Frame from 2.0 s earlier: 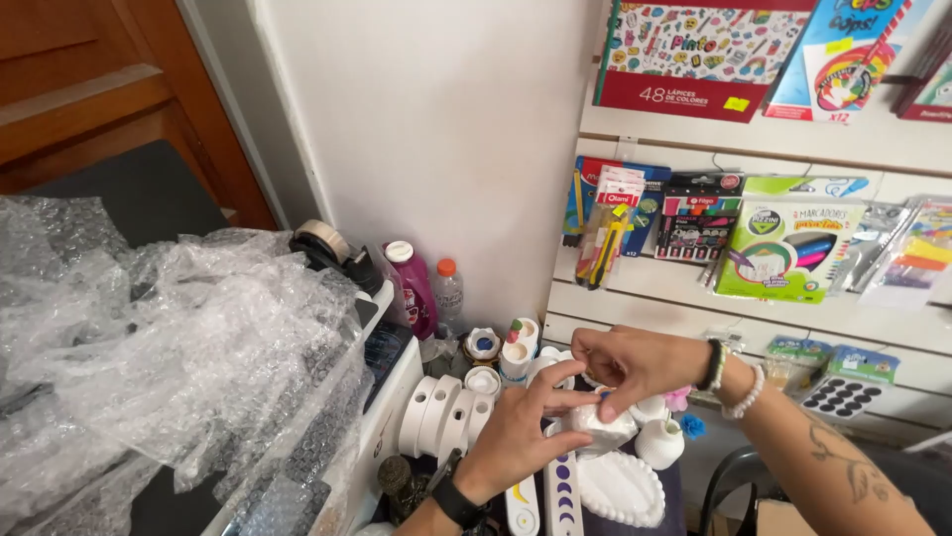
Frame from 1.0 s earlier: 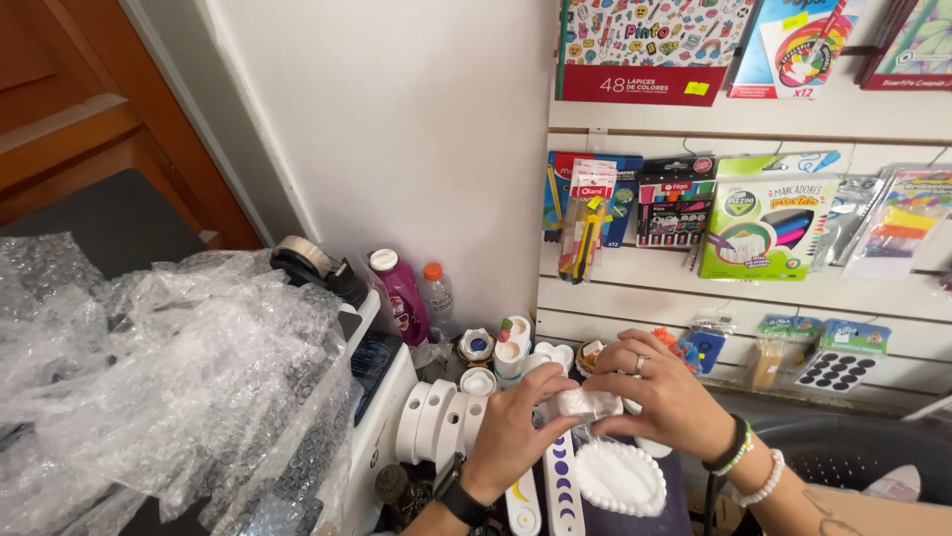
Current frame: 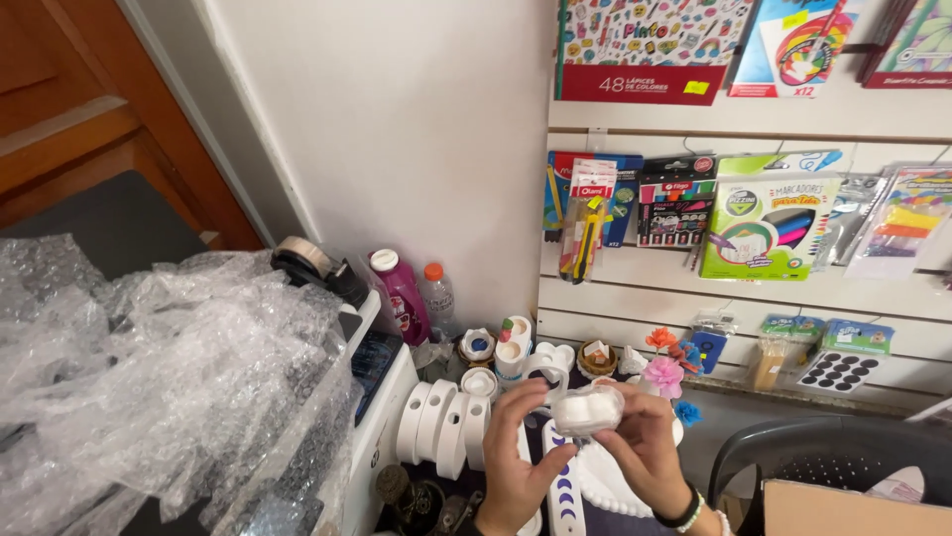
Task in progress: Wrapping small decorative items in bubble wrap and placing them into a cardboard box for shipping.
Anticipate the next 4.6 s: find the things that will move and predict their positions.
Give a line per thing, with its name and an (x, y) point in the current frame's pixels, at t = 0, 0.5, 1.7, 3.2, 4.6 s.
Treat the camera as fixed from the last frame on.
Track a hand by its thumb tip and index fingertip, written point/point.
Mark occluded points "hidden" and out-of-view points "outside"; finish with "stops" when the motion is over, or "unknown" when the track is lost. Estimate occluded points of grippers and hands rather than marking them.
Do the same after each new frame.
small white ornament in clear wrap: (588, 409) (577, 416) (574, 403) (408, 458) (419, 449)
left hand: (572, 442)/(545, 396) (577, 427)/(574, 421) (581, 417)/(584, 398) (412, 468)/(402, 453) (421, 458)/(410, 444)
right hand: (602, 433)/(624, 408) (591, 429)/(577, 414) (598, 404)/(586, 398) (326, 260)/(336, 274) (365, 280)/(369, 277)

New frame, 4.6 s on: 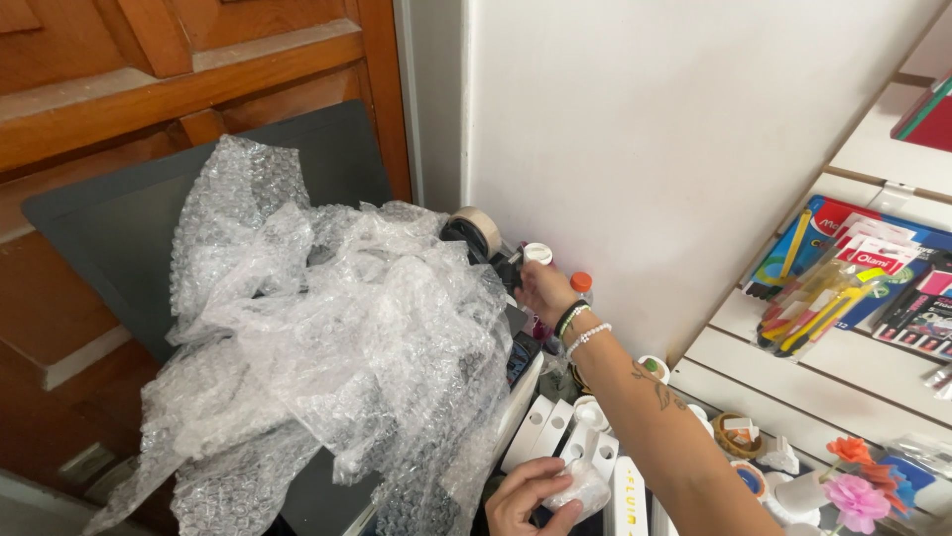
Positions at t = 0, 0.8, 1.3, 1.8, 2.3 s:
small white ornament in clear wrap: (579, 488) (678, 521) outside outside outside
left hand: (579, 499)/(570, 478) (678, 534)/(652, 496) outside/(719, 526) outside outside
right hand: (524, 271)/(531, 269) (715, 503)/(682, 474) outside outside/(746, 512) outside

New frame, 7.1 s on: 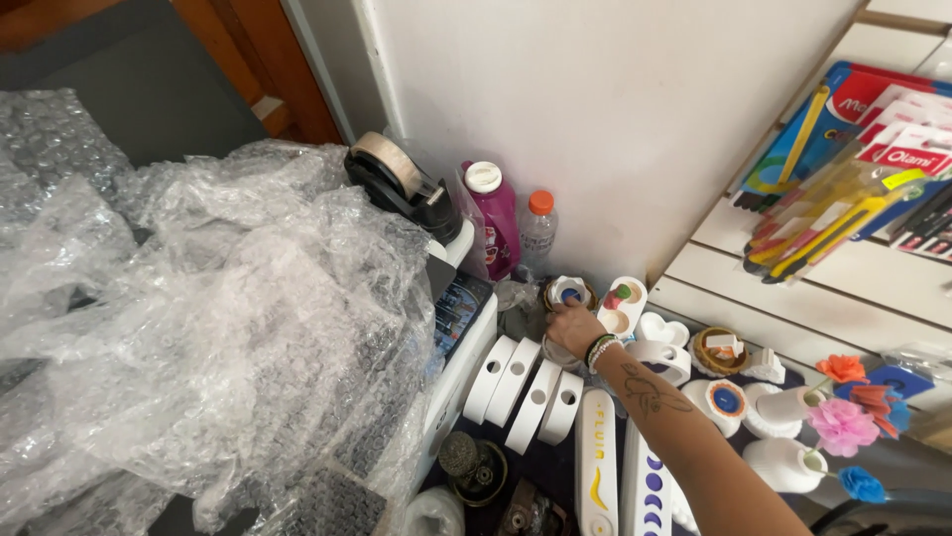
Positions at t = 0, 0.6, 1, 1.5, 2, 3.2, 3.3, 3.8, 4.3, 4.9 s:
white flower-shaped candle holder: (559, 347) (566, 306) (866, 509) outside outside outside outside (658, 523) outside outside
long clear plastic bag: hidden (629, 392) (629, 392) (690, 433) outside outside outside outside outside outside
right hand: (551, 326)/(554, 332) (575, 296)/(575, 301) (854, 480)/(849, 470) outside outside/(785, 473) outside/(748, 514) (734, 533)/(711, 505) (659, 502)/(647, 483) (818, 485)/(819, 429) (895, 455)/(879, 459)

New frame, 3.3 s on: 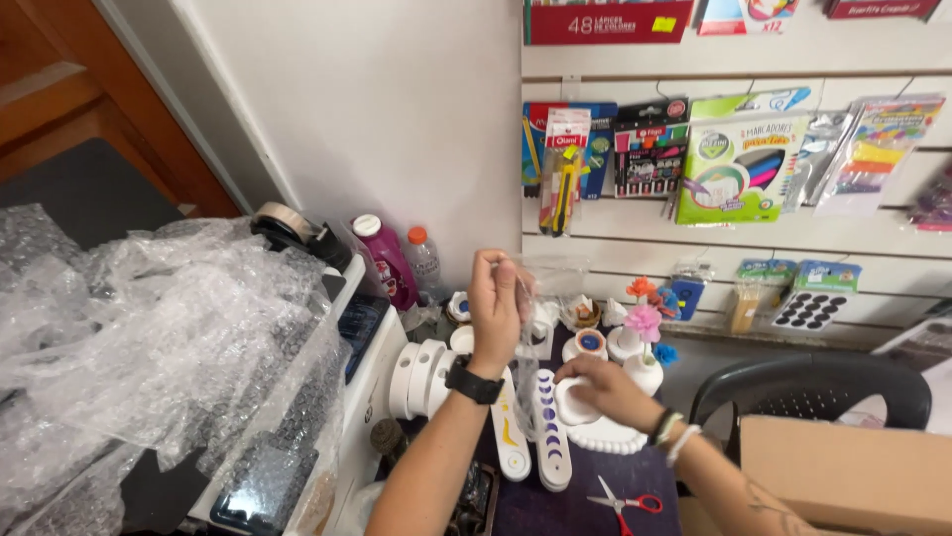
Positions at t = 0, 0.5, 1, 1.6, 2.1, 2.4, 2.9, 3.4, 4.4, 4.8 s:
white flower-shaped candle holder: (577, 399) (555, 429) stops
long clear plastic bag: (537, 320) (538, 309) (575, 290) (549, 309) (530, 306) (546, 307) (540, 300) (541, 307) (541, 313) (545, 316)
left hand: (501, 259)/(512, 265) (519, 249)/(522, 261) (566, 269)/(560, 278) (517, 254)/(521, 265) (536, 278)/(504, 218) (534, 299)/(500, 230) (544, 247)/(538, 233) (534, 243)/(537, 249) (467, 238)/(476, 241) (488, 218)/(494, 225)
right hand: (576, 388)/(558, 377) (557, 419)/(547, 409) (559, 301)/(560, 278) (587, 272)/(585, 278) (593, 288)/(559, 314) (595, 267)/(551, 269) (582, 250)/(581, 250) (584, 242)/(579, 242) (570, 254)/(575, 254) (557, 271)/(564, 270)

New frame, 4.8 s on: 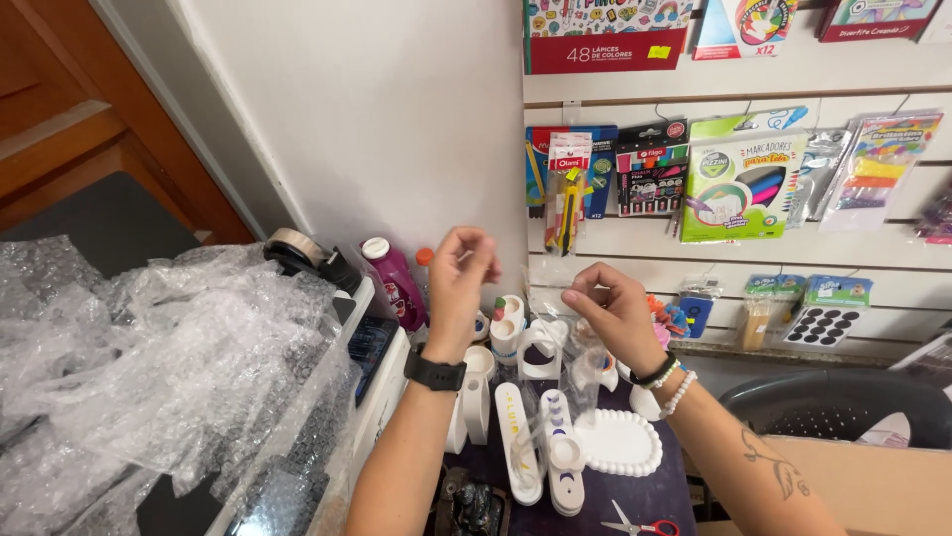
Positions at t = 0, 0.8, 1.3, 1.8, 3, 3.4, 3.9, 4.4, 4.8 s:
white flower-shaped candle holder: (565, 453) (565, 453) (565, 453) (567, 451) (526, 303) (525, 298) (522, 306) (545, 288) (530, 286)
long clear plastic bag: (553, 339) (539, 342) (496, 331) (498, 316) (526, 331) (535, 338) (534, 340) (543, 338) (533, 345)
left hand: (495, 243)/(501, 250) (527, 307)/(525, 311) (482, 295)/(494, 302) (491, 273)/(492, 266) (537, 280)/(537, 243) (529, 272)/(537, 249) (505, 253)/(528, 238) (546, 391)/(568, 382) (546, 300)/(527, 270)
right hand: (564, 294)/(571, 293) (592, 263)/(579, 274) (559, 444)/(546, 401) (569, 475)/(560, 429) (532, 324)/(536, 277) (539, 313)/(529, 285) (539, 319)/(541, 296) (558, 305)/(558, 291) (542, 306)/(551, 288)

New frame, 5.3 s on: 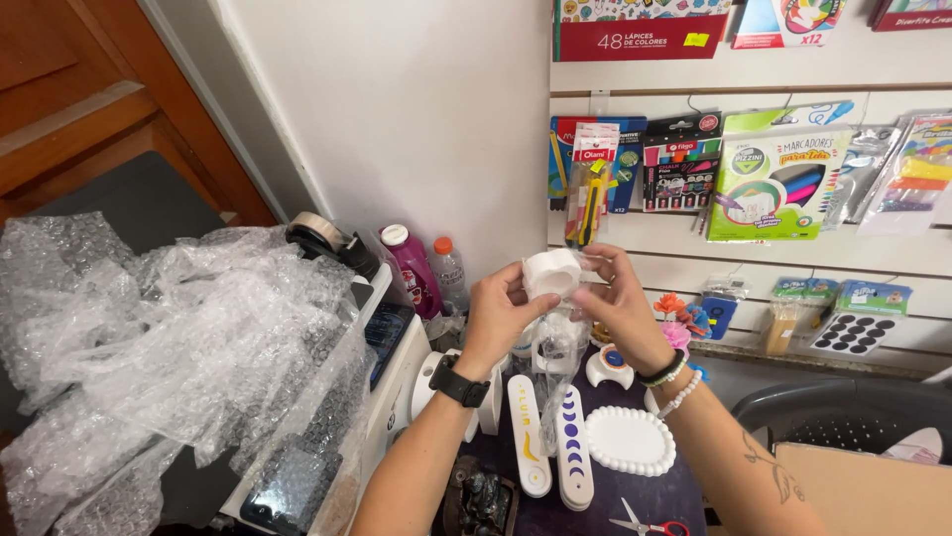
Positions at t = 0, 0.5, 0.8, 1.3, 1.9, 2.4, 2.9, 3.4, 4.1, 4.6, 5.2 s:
white flower-shaped candle holder: (552, 275) (548, 279) (547, 281) (547, 282) (542, 300) (523, 292) (536, 281) (520, 250) (500, 230) (511, 236) (512, 239)
long clear plastic bag: (555, 337) (547, 337) (544, 339) (544, 338) (542, 343) (529, 331) (548, 326) (547, 303) (548, 272) (544, 306) (564, 282)
left hand: (564, 298)/(547, 267) (563, 299)/(545, 269) (563, 309)/(543, 271) (559, 310)/(548, 282) (545, 300)/(540, 263) (530, 293)/(516, 258) (542, 287)/(525, 250) (523, 251)/(502, 224) (497, 232)/(473, 209) (508, 240)/(490, 206) (511, 241)/(492, 214)
right hand: (576, 289)/(583, 255) (565, 295)/(589, 246) (562, 305)/(563, 272) (560, 300)/(560, 269) (562, 293)/(570, 259) (597, 290)/(598, 274) (565, 324)/(563, 302) (563, 310)/(554, 307) (599, 293)/(587, 302) (572, 273)/(560, 259) (574, 254)/(574, 258)

